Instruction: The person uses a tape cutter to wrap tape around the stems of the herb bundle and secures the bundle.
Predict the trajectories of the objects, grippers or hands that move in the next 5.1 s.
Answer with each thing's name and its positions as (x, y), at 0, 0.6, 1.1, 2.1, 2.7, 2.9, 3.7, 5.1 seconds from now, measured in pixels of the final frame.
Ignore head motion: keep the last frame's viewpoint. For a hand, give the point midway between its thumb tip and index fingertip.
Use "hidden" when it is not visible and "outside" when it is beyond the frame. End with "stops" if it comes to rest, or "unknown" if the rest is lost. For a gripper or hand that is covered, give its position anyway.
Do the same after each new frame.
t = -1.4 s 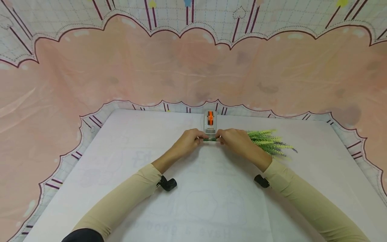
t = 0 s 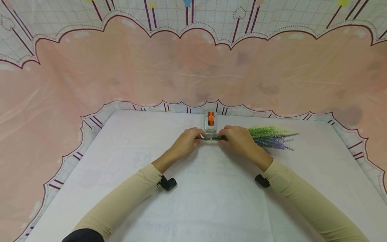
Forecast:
left hand: (200, 139) (201, 138) (200, 138) (201, 136) (202, 131) (202, 131) (202, 132) (200, 135)
right hand: (214, 140) (214, 139) (214, 137) (212, 136) (211, 132) (211, 132) (210, 131) (214, 143)

